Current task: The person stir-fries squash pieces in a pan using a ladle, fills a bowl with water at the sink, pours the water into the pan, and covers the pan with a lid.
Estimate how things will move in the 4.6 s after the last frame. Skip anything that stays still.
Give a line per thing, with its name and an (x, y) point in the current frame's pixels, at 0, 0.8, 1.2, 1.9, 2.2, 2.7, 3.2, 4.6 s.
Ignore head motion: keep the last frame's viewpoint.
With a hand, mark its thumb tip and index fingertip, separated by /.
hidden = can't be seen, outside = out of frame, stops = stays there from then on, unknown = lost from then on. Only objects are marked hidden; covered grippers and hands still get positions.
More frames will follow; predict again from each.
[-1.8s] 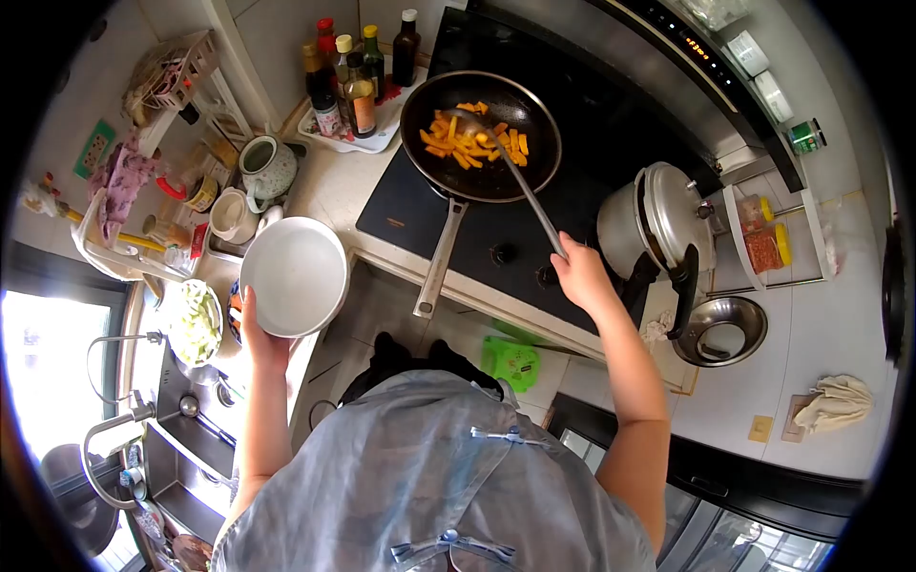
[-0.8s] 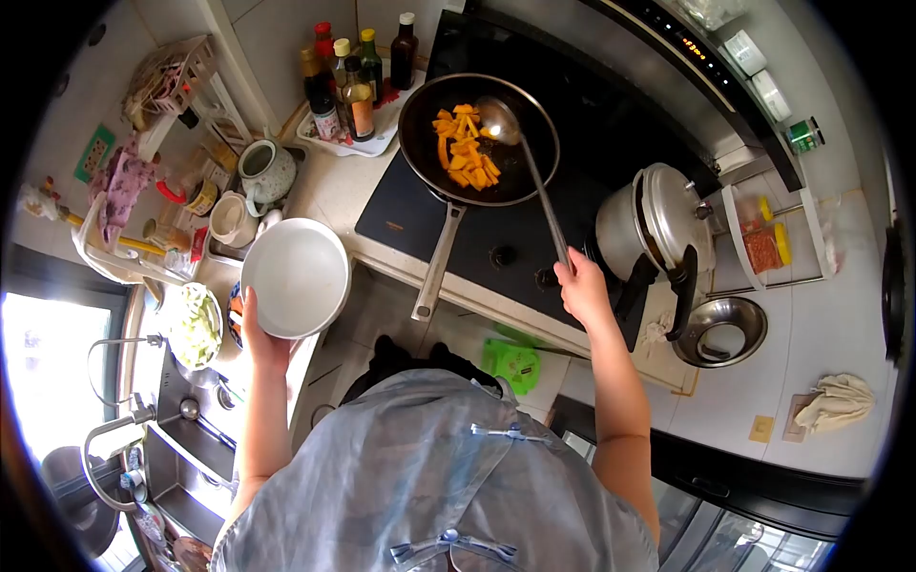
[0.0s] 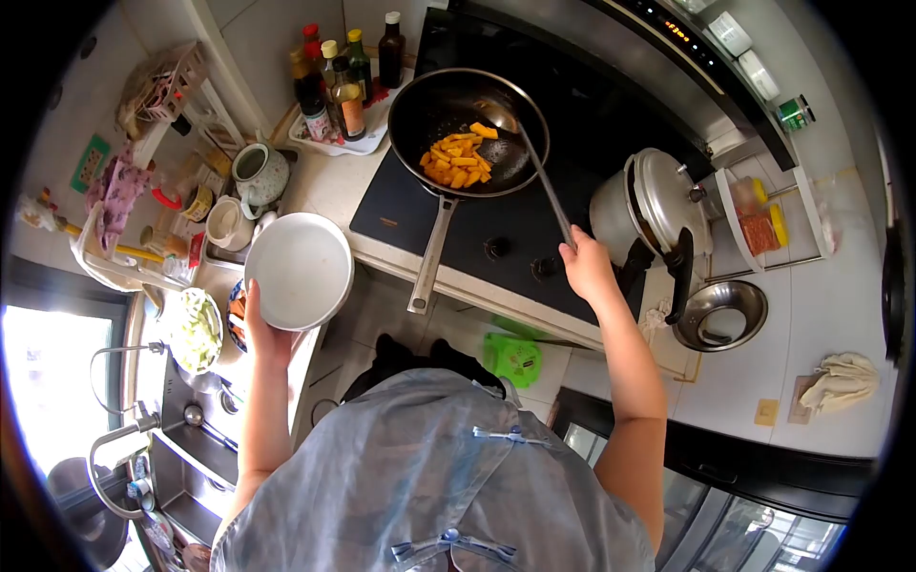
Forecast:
white bowl: (299, 272) (310, 259) (347, 205) (429, 119) (440, 112) (452, 88) (472, 69) (337, 117)
long steel ladle: (538, 166) (537, 178) (527, 189) (525, 213) (528, 218) (537, 222) (548, 220) (533, 217)
left hand: (251, 281)/(270, 267) (259, 262)/(279, 250) (290, 196)/(311, 194) (393, 92)/(390, 110) (416, 84)/(396, 99) (438, 60)/(406, 62) (458, 57)/(436, 38) (308, 120)/(312, 124)
right hand: (565, 245)/(573, 226) (564, 266)/(561, 259) (547, 279)/(558, 262) (555, 285)/(546, 286) (556, 277)/(544, 276) (561, 278)/(551, 279) (564, 288)/(559, 295) (542, 325)/(542, 312)

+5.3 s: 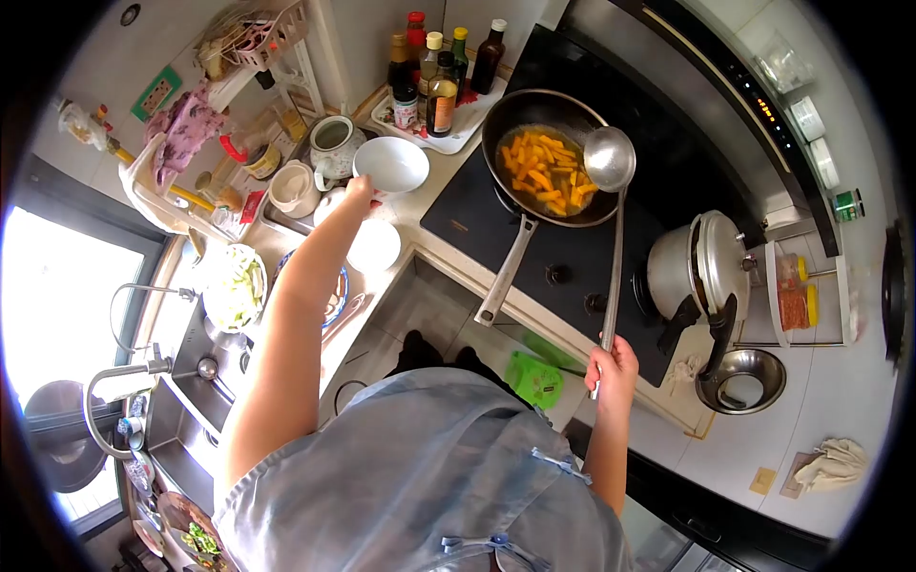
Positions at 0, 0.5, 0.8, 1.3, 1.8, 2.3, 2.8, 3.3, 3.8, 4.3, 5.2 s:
long steel ladle: (617, 243) (631, 245) (616, 233) (609, 222) (605, 205) (599, 189) (593, 225) (606, 245) (612, 248) (612, 233) (610, 206)
left hand: (368, 178)/(375, 182) (380, 179)/(382, 181) (382, 180)/(383, 182) (374, 177)/(359, 180) (387, 269)/(392, 264) (390, 293)/(397, 287) (393, 294)/(400, 289) (508, 271)/(513, 293) (509, 278)/(509, 301) stops
right hand: (596, 351)/(599, 337) (603, 333)/(604, 328) (589, 318)/(599, 307) (591, 307)/(591, 301) (597, 284)/(599, 277) (600, 261)/(611, 246) (651, 314)/(648, 285) (643, 336)/(645, 314) (649, 330)/(653, 307) (601, 310)/(605, 303) (604, 291)/(618, 273)

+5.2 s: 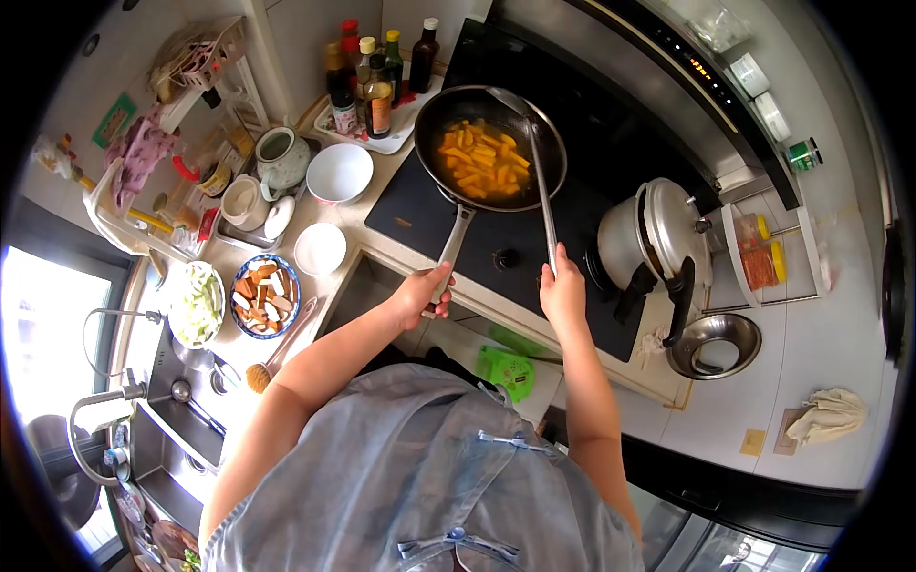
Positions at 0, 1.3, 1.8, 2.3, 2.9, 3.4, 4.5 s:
long steel ladle: (542, 180) (546, 200) (535, 199) (410, 204) (384, 236) (396, 217) (404, 231)
left hand: (446, 262)/(453, 284) (335, 330)/(353, 334) (325, 338)/(345, 343) (271, 367)/(289, 369) (250, 386)/(266, 388) (250, 391)/(266, 393) (328, 338)/(346, 348)
right hand: (547, 265)/(559, 246) (552, 279)/(550, 278) (547, 284)/(556, 265) (440, 314)/(426, 303) (429, 307)/(433, 292) (460, 278)/(460, 271) (714, 366)/(710, 364)

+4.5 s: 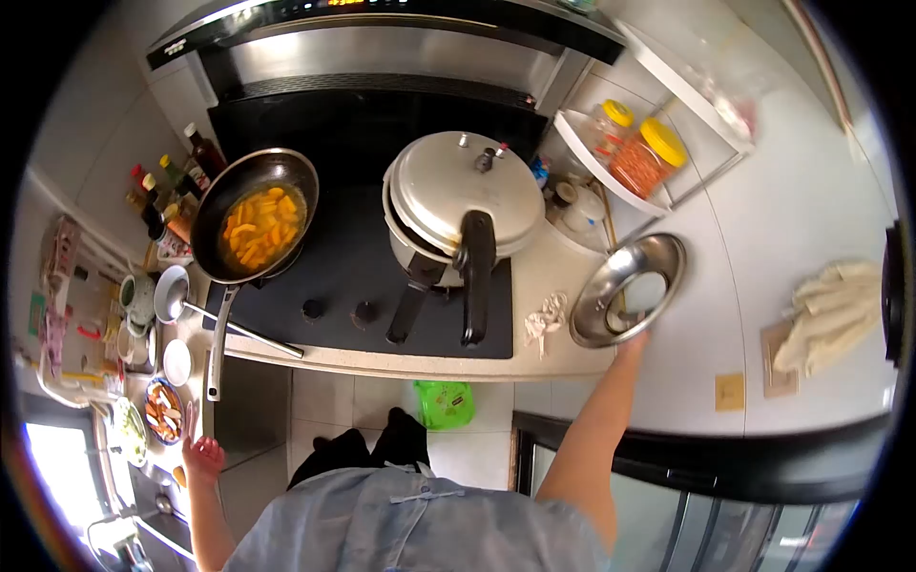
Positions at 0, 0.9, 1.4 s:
steel pan lid: (628, 290) (574, 202) (241, 217)
left hand: (186, 433)/(200, 438) (193, 433)/(206, 433) (181, 501)/(190, 496)
right hand: (644, 311)/(640, 309) (643, 176)/(660, 185) (203, 173)/(217, 160)

